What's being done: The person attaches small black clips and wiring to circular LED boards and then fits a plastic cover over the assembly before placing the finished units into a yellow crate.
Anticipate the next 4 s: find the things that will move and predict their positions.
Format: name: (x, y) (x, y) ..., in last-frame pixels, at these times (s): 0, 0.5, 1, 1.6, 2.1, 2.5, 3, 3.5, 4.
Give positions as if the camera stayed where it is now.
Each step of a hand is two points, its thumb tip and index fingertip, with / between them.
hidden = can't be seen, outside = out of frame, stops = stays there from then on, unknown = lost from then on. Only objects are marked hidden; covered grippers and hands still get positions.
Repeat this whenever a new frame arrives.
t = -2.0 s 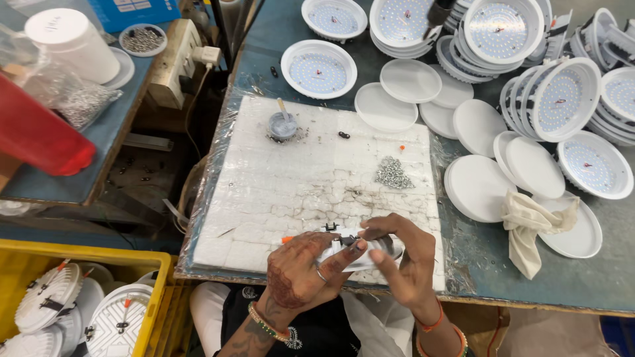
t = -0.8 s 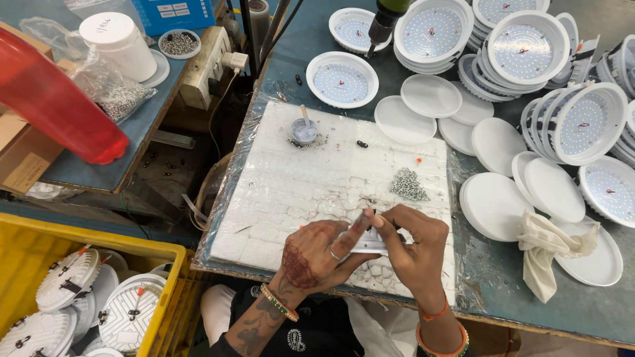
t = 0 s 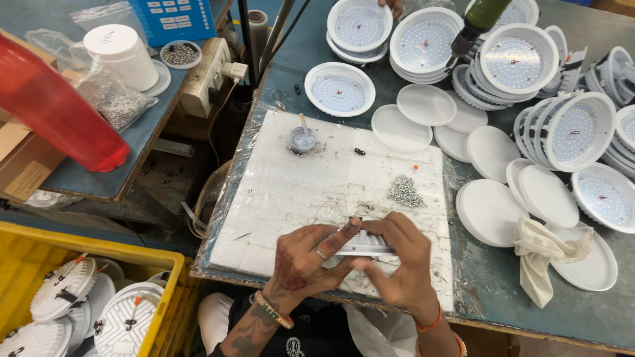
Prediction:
round white LED light with black clips: (364, 246) (362, 271) (362, 273) (363, 259) (365, 254) (366, 248) (367, 244) stops
green electric screwdriver: (483, 16) (483, 16) (483, 16) (483, 16) (483, 16) (483, 16) (483, 16) outside outside
left hand: (365, 259)/(358, 220) (363, 285)/(366, 265) (368, 287)/(370, 268) (358, 274)/(353, 243) (364, 269)/(359, 234) (362, 264)/(357, 228) (368, 259)/(363, 222) stops
right hand: (352, 260)/(366, 230) (365, 282)/(369, 251) (372, 282)/(372, 253) (427, 212)/(423, 206) (416, 210)/(414, 206) (415, 175)/(411, 167) (404, 135)/(400, 127) (394, 95)/(394, 79) (399, 113)/(397, 98)

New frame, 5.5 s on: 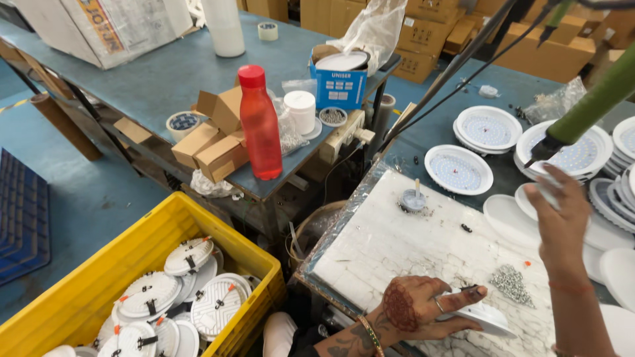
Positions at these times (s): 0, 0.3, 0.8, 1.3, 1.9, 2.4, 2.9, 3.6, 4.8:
round white LED light with black clips: (474, 315) (470, 311) (463, 303) (467, 303) (470, 300) (472, 300) (472, 302) (475, 304) (453, 329)
green electric screwdriver: (590, 107) (590, 107) (590, 107) (590, 107) (590, 107) (590, 107) (590, 107) (590, 107) outside
left hand: (476, 333)/(484, 289) (473, 333)/(476, 286) (469, 313)/(470, 265) (473, 313)/(475, 263) (477, 308)/(478, 257) (478, 309)/(482, 259) (481, 311)/(484, 261) (480, 314)/(487, 266) (450, 345)/(461, 317)
right hand: (525, 185)/(543, 162) outside (405, 346)/(414, 350) (398, 335)/(404, 334) (398, 330)/(401, 325) (398, 328)/(400, 319) (401, 331)/(400, 319) (392, 344)/(384, 327) outside

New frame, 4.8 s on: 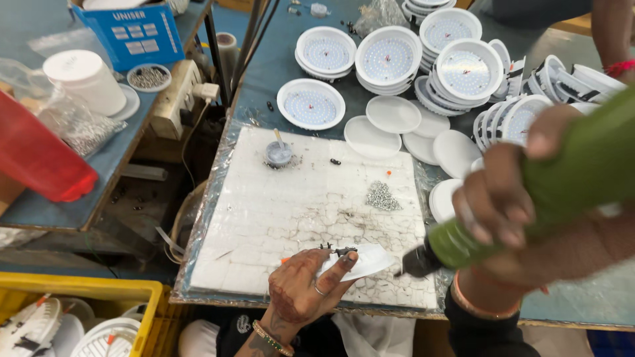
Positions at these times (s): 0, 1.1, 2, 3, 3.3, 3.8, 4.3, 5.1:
round white LED light with black clips: (349, 263) (350, 262) (325, 238) (326, 272) (340, 267) (339, 277) (329, 287) (335, 279)
green electric screwdriver: (551, 183) (502, 236) (370, 13) stops
left hand: (352, 275)/(351, 252) (362, 277)/(367, 246) (328, 233)/(263, 190) (333, 288)/(317, 237) (346, 285)/(333, 228) (346, 286)/(347, 237) (330, 300)/(355, 273) (347, 295)/(341, 268)
right hand: outside/(535, 153) outside/(489, 224) (452, 190)/(491, 150) (344, 293)/(331, 246) (351, 284)/(344, 244) (360, 274)/(353, 256) (356, 267)/(355, 278) (358, 244)/(356, 266)

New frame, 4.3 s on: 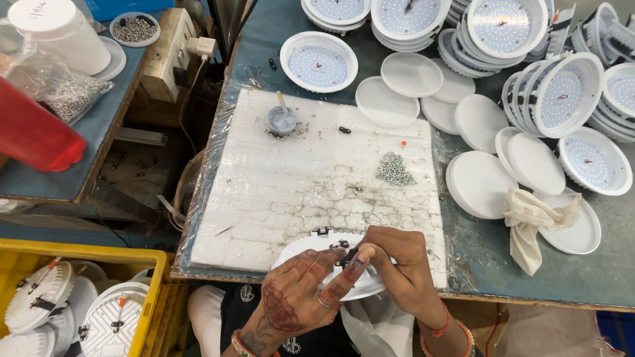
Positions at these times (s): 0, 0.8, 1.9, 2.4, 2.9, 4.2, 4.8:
round white LED light with black clips: (335, 266) (341, 258) (350, 245) (347, 236) (344, 227) (345, 224) (346, 219)
green electric screwdriver: (409, 5) (409, 5) (409, 5) (409, 5) (409, 5) outside outside
left hand: (335, 277)/(363, 254) (354, 273)/(349, 251) (351, 259)/(346, 221) (348, 250)/(339, 215) (352, 246)/(343, 208) (352, 242)/(342, 204) (354, 236)/(343, 196)
right hand: (364, 247)/(363, 257) (367, 222)/(363, 244) (385, 193)/(361, 207) (396, 144)/(398, 144) (401, 94)/(400, 84) (414, 118)/(415, 104) outside

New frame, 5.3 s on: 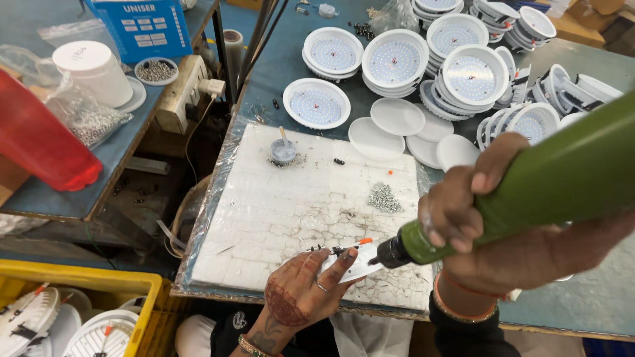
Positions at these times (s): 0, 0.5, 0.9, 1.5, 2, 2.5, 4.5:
round white LED light with black clips: (345, 264) (343, 266) (343, 264) (339, 262) (340, 263) (339, 267) outside
green electric screwdriver: (536, 186) (517, 207) (518, 205) (509, 207) (508, 209) (506, 226) hidden
left hand: (349, 276)/(351, 248) (351, 277)/(356, 251) (354, 277)/(356, 246) (355, 278)/(349, 242) (357, 280)/(353, 244) (363, 287)/(362, 253) outside
right hand: outside/(487, 191) (604, 226)/(452, 219) outside/(480, 202) (605, 221)/(470, 210) (616, 223)/(469, 215) (613, 251)/(461, 242) unknown

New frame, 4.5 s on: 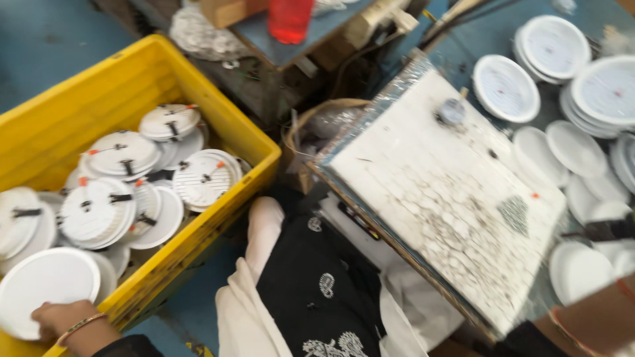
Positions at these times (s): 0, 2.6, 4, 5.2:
round white housing with exposed LED board: (506, 88) (471, 184) (431, 210) (454, 206)
round white plastic cover: hidden (600, 286) (585, 289) (496, 226)

